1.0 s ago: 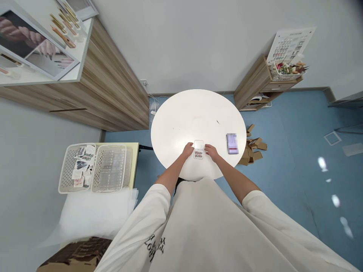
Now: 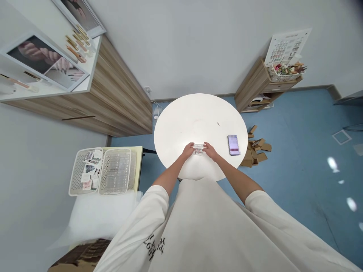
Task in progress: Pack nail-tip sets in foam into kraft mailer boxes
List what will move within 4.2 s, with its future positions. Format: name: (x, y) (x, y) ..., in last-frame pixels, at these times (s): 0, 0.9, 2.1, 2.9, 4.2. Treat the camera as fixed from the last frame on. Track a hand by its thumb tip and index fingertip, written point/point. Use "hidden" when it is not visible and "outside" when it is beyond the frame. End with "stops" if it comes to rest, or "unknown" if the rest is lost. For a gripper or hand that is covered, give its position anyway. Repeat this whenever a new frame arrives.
clear plastic nail-tip case: (198, 150) (198, 151) (198, 152) (178, 150) (175, 148)
left hand: (195, 150)/(196, 144) (195, 162)/(198, 155) (195, 168)/(198, 161) (173, 164)/(177, 158) (167, 198)/(169, 190)
right hand: (203, 150)/(204, 142) (204, 161)/(202, 153) (204, 166)/(201, 155) (186, 163)/(182, 153) (185, 185)/(183, 179)

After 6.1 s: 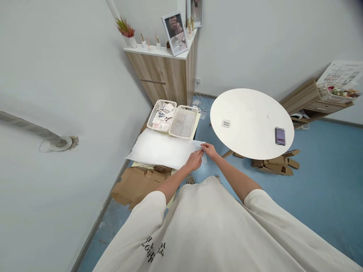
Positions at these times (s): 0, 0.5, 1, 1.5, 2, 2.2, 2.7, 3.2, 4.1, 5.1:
clear plastic nail-tip case: (226, 124) (226, 124) (226, 124) (226, 124) (226, 124) (226, 124) (226, 124) (226, 123) (230, 123) (247, 130)
white foam sheet: (169, 150) (216, 143) (238, 141) (235, 141) (238, 141) (245, 136) (241, 135) stops
left hand: (200, 158)/(205, 151) (220, 151)/(222, 146) (238, 146)/(237, 141) (240, 149)/(238, 145) (241, 145)/(241, 141) (241, 143)/(242, 141) (242, 142)/(243, 139) (230, 130)/(231, 126) (228, 124)/(231, 121) (244, 132)/(248, 129)
right hand: (203, 147)/(201, 146) (236, 139)/(234, 134) (258, 137)/(255, 133) (255, 144)/(249, 140) (260, 146)/(255, 142) (261, 144)/(257, 144) (251, 141)/(247, 138) (251, 141)/(248, 138) (254, 144)/(250, 141) (255, 144)/(251, 144)

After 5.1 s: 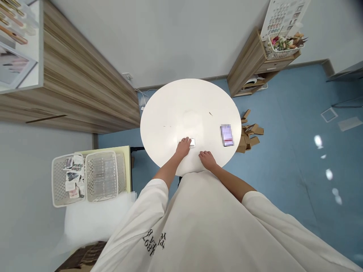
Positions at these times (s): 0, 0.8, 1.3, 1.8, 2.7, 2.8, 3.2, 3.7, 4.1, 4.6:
white foam sheet: (193, 144) (192, 148) (192, 149) (192, 148) (196, 146) (195, 147) (193, 156) (192, 155) (191, 149) (191, 147)
left hand: (188, 149)/(191, 142) (183, 158)/(185, 153) (185, 161)/(185, 154) (182, 146)/(185, 143) (187, 149)/(192, 144) (187, 151)/(192, 145) (190, 163)/(190, 157) (189, 161)/(189, 158) (184, 155)/(188, 147) (186, 154)/(188, 144)
right hand: (203, 159)/(200, 157) (202, 156)/(201, 156) (202, 155)/(200, 154) (201, 147)/(200, 147) (204, 145)/(202, 139) (203, 148)/(199, 144) (198, 161)/(193, 157) (197, 159)/(193, 157) (194, 148)/(191, 147) (195, 144)/(194, 139)

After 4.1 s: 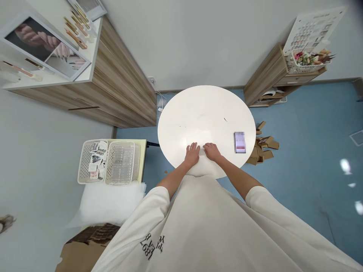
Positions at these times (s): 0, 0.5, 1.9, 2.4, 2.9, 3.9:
white foam sheet: (201, 151) (202, 149) (195, 149) (194, 149) (194, 147) (198, 144)
left hand: (196, 155)/(200, 148) (197, 155)/(200, 146) (196, 160)/(201, 153) (189, 155)/(187, 150) (191, 153)/(189, 150) (199, 154)/(199, 148)
right hand: (205, 150)/(203, 149) (207, 147)/(207, 142) (203, 152)/(201, 147) (202, 156)/(198, 150) (203, 158)/(198, 150) (202, 156)/(199, 150)

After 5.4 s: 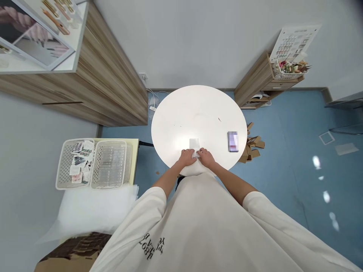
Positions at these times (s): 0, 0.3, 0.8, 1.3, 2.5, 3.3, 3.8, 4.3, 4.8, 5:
white foam sheet: (195, 147) (194, 145) (193, 144) (188, 143) (166, 140) stops
kraft mailer box blank: (64, 267) (64, 267) (64, 267) (64, 267) (64, 267) (64, 267) (64, 267) (64, 267) (76, 265) (75, 266)
left hand: (195, 158)/(196, 153) (193, 150)/(192, 147) (192, 160)/(197, 149) (185, 158)/(190, 147) (174, 158)/(176, 148) (182, 196)/(179, 185) (139, 239)/(134, 229) outside outside outside
right hand: (200, 157)/(197, 153) (198, 150)/(197, 149) (199, 145)/(198, 144) (193, 149)/(191, 143) (192, 157)/(192, 151) (198, 187)/(195, 179) (157, 218)/(154, 209) (111, 264)/(104, 256) outside/(95, 269) outside

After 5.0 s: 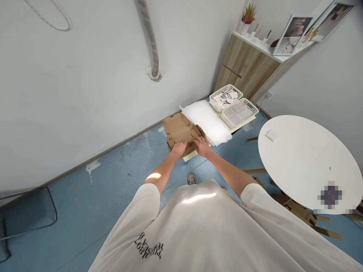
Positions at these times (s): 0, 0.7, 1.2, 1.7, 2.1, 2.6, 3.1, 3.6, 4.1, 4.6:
kraft mailer box blank: (181, 131) (182, 126) (232, 120) (297, 154) (297, 163) (296, 158) stops
left hand: (184, 146)/(186, 145) (187, 141)/(190, 131) (232, 139)/(236, 130) (291, 165)/(296, 160) (286, 170)/(291, 169) (283, 160)/(287, 163) (286, 162)/(286, 162) (287, 162)/(292, 161) stops
right hand: (197, 146)/(192, 141) (196, 135)/(190, 131) (243, 137)/(239, 130) (307, 173)/(301, 163) (303, 180)/(297, 175) (297, 172)/(291, 170) (294, 169)/(289, 170) (310, 164)/(307, 163) (315, 167)/(309, 165) (293, 166)/(300, 161)

